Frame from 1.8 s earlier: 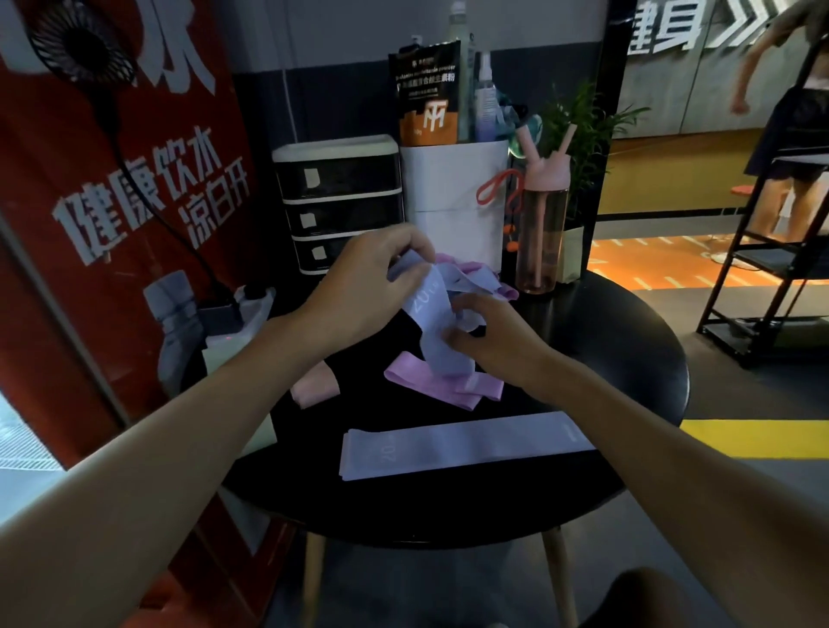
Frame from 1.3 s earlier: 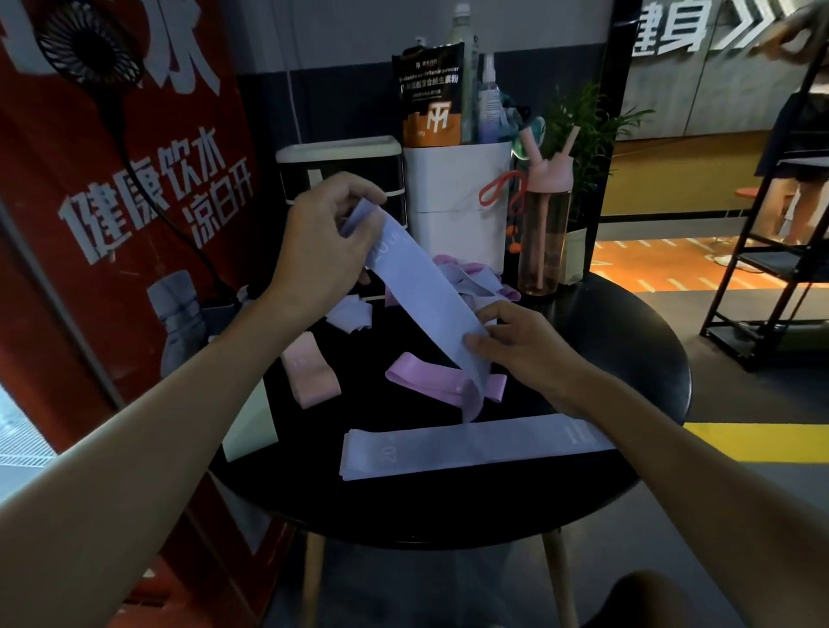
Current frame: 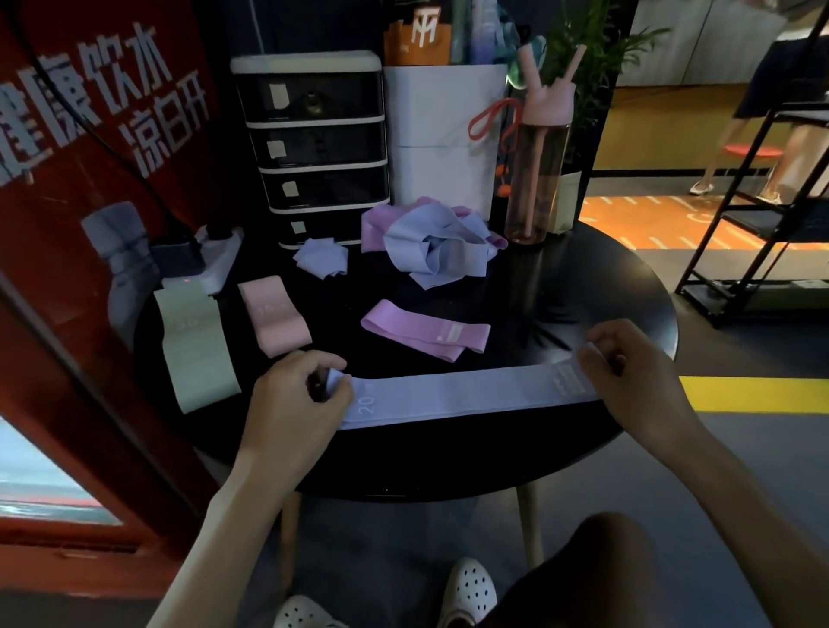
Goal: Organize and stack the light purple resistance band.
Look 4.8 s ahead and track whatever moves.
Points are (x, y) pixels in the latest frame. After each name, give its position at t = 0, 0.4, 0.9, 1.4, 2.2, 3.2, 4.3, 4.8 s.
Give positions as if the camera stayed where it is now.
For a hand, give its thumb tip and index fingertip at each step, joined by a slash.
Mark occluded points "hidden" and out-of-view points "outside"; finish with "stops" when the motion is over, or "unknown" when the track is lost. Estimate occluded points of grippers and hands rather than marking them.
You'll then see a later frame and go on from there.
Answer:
light purple resistance band: (425, 241) (425, 241) (425, 241) (425, 241) (427, 237) (420, 224) (425, 216) (413, 243)
left hand: (346, 379)/(347, 366) (397, 421)/(388, 373) (391, 420)/(388, 384) (408, 274)/(413, 277) (388, 236)/(396, 234) (385, 154)/(405, 142) (366, 83)/(376, 57) (294, 151)/(292, 135)
right hand: (582, 349)/(584, 343) (546, 391)/(537, 376) (548, 408)/(540, 379) (466, 315)/(476, 299) (459, 321)/(469, 322) (493, 293)/(488, 304) (447, 271)/(436, 272) (504, 307)/(495, 290)

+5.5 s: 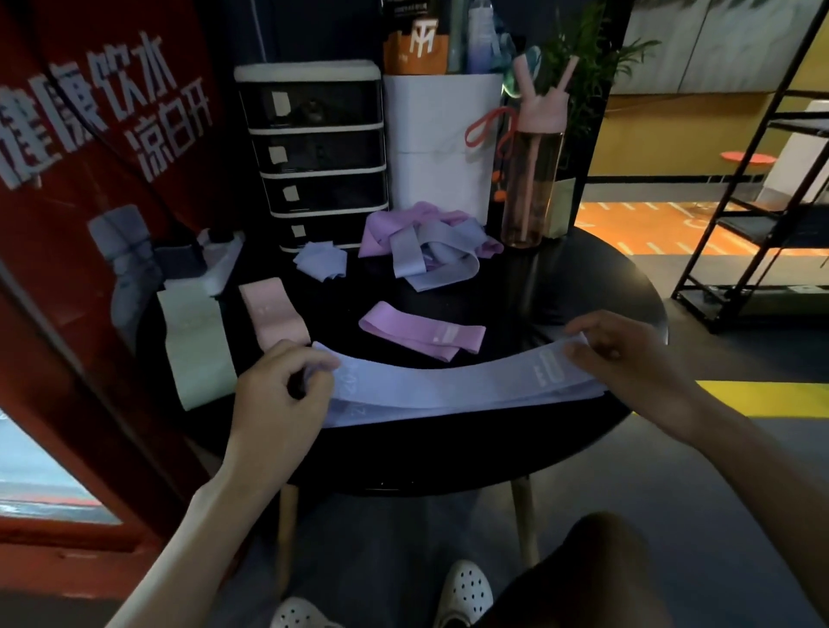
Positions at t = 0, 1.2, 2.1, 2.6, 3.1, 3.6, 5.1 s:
light purple resistance band: (431, 260) (431, 260) (438, 257) (439, 248) (406, 230) (428, 254) (460, 347)
left hand: (316, 373)/(340, 367) (368, 393)/(373, 372) (419, 290)/(414, 287) (418, 245)/(414, 250) (423, 184)/(427, 194) (438, 160)/(422, 112) (380, 341)/(386, 328)
right hand: (567, 346)/(561, 340) (534, 372)/(534, 352) (450, 342)/(456, 328) (451, 330)/(457, 332) (469, 298)/(477, 296) (434, 193)/(449, 212) (577, 316)/(568, 309)

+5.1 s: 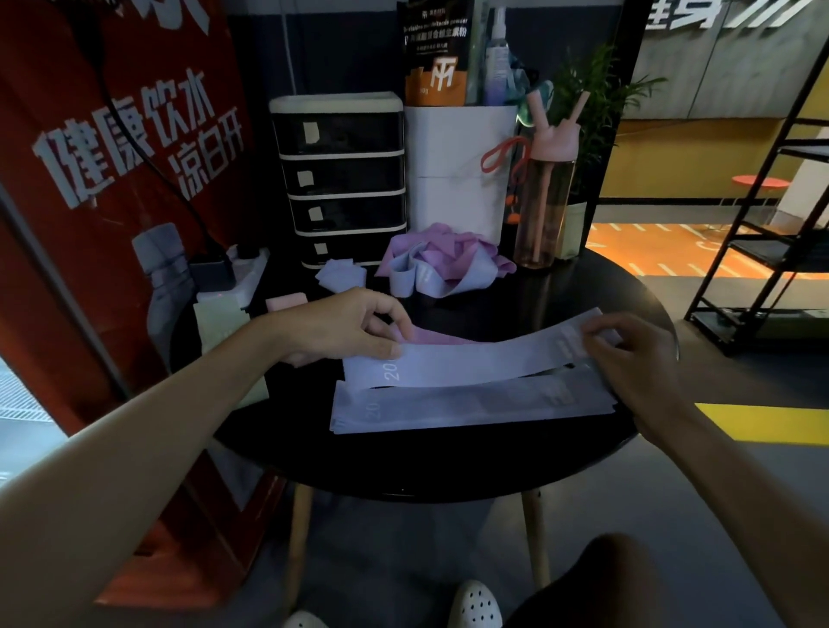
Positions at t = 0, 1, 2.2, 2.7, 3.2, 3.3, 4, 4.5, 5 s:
light purple resistance band: (477, 361) (470, 399) (459, 399) stops
light purple resistance band: (460, 276) (460, 276) (460, 276) (478, 267) (481, 268) (481, 267) (464, 275) (449, 281) (471, 288)
left hand: (401, 354)/(407, 342) (411, 430)/(430, 387) (428, 325)/(435, 321) (460, 279)/(451, 279) (461, 283)/(451, 290) (463, 286)/(446, 296) (461, 232)/(465, 237) (448, 253)/(453, 258) (455, 220)/(472, 209)
right hand: (589, 334)/(581, 328) (562, 414)/(552, 375) (468, 351)/(474, 344) (459, 362)/(469, 350) (458, 363)/(469, 352) (458, 364)/(468, 352) (477, 337)/(477, 343) (502, 239)/(487, 251) (481, 271)/(503, 189)

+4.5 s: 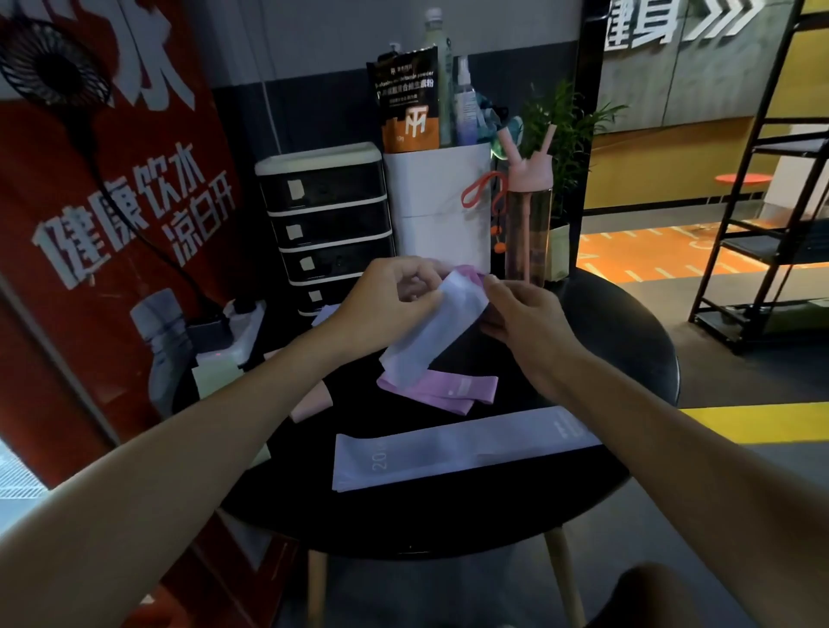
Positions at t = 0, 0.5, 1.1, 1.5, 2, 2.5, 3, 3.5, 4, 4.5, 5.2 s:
light purple resistance band: (437, 326) (459, 331) (427, 297) (442, 308) (427, 322) (464, 419) (466, 441) (471, 444) (480, 441) (464, 443) (464, 443)
light purple resistance band: (393, 324) (393, 324) (393, 324) (393, 324) (393, 324) (393, 324) (393, 324) (393, 324) (393, 324) (393, 324) (402, 303)
left hand: (434, 297)/(439, 303) (436, 266)/(452, 254) (399, 250)/(411, 255) (400, 240)/(403, 246) (315, 253)/(317, 257) (344, 397)/(338, 417) (375, 449)/(367, 417) (398, 481)/(391, 451) (456, 466)/(451, 445) (437, 372)/(430, 375) (396, 315)/(396, 316)
right hand: (485, 279)/(472, 291) (468, 312)/(479, 232) (454, 282)/(451, 261) (439, 285)/(431, 283) (478, 339)/(468, 329) (553, 390)/(544, 393) (548, 413)/(538, 401) (578, 447)/(559, 415) (571, 449)/(548, 415) (452, 380)/(457, 356) (437, 394)/(445, 367)

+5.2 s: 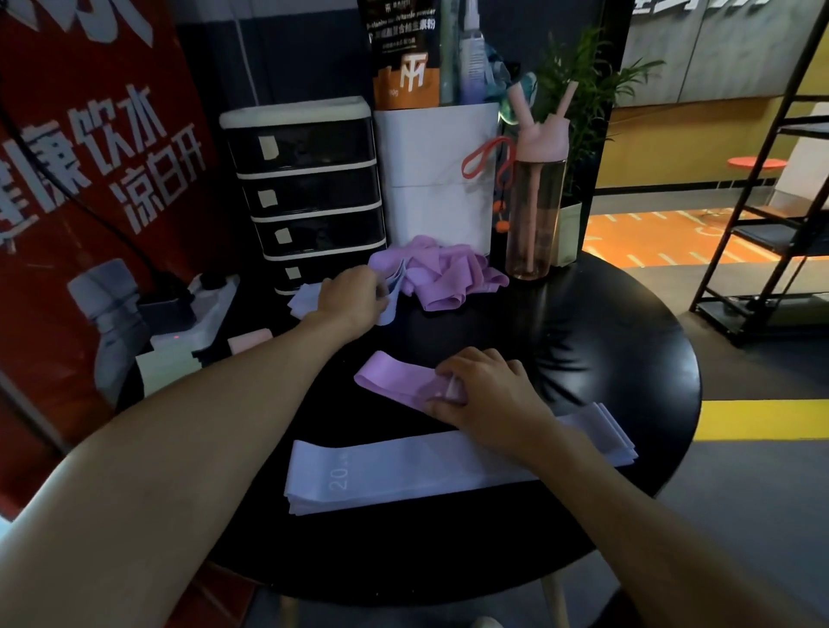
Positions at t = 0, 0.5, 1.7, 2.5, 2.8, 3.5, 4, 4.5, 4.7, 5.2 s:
light purple resistance band: (387, 287) (392, 300) (399, 306) (422, 372) (435, 416) (457, 468) (453, 463) stops
light purple resistance band: (304, 300) (304, 300) (304, 300) (304, 300) (304, 300) (304, 300) (304, 300) (304, 300) (304, 300) (327, 304)
left hand: (381, 299)/(381, 301) (373, 267)/(377, 270) (385, 311)/(401, 277) (348, 388)/(355, 360) (357, 433)/(364, 397) (376, 497)/(384, 461) (373, 499)/(386, 456) (379, 474)/(390, 439) (365, 405)/(371, 394) (336, 316)/(329, 301)
right hand: (422, 396)/(433, 363) (439, 365)/(441, 369) (434, 295)/(429, 295) (495, 387)/(485, 348) (511, 435)/(493, 390) (536, 474)/(512, 424) (541, 471)/(516, 426) (522, 460)/(506, 411) (454, 414)/(455, 392) (388, 397)/(398, 356)

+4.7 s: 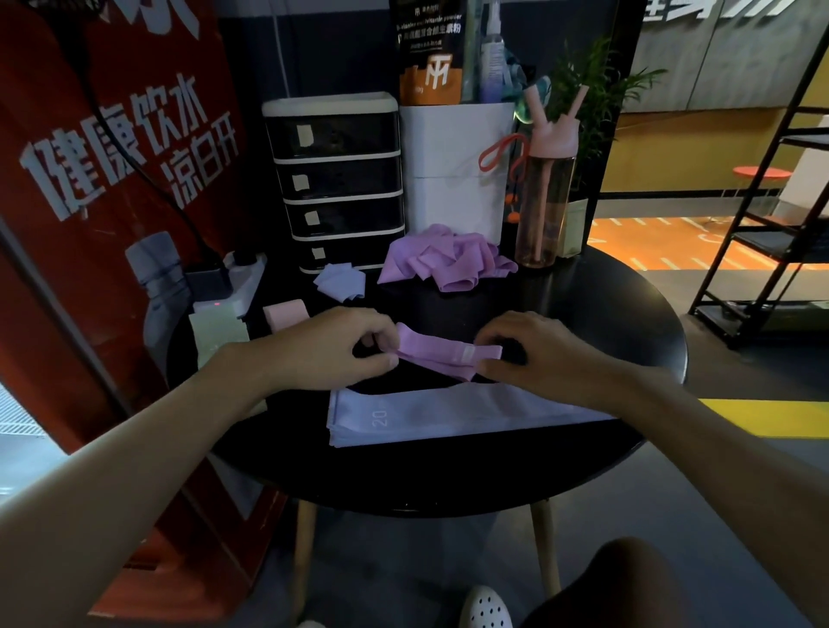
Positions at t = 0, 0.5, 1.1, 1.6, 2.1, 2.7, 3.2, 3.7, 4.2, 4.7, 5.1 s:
light purple resistance band: (341, 281) (355, 277) (351, 280) (356, 253) (403, 270) (388, 289) (389, 303) (412, 307) (429, 303) (464, 360) (477, 403)
left hand: (395, 359)/(399, 351) (363, 291)/(356, 278) (346, 283)/(351, 272) (358, 229)/(366, 213) (394, 255)/(422, 206) (371, 256)/(405, 220) (398, 257)/(441, 220) (408, 259)/(446, 224) (427, 320)/(442, 275) (391, 376)/(418, 347) (417, 420)/(428, 380)
right hand: (473, 366)/(472, 353) (411, 359)/(419, 326) (408, 363)/(418, 327) (441, 317)/(443, 328) (434, 254)/(427, 235) (451, 305)/(434, 298) (416, 319)/(421, 262) (434, 303)/(423, 302) (451, 329)/(450, 293) (534, 375)/(515, 351) (547, 411)/(522, 379)

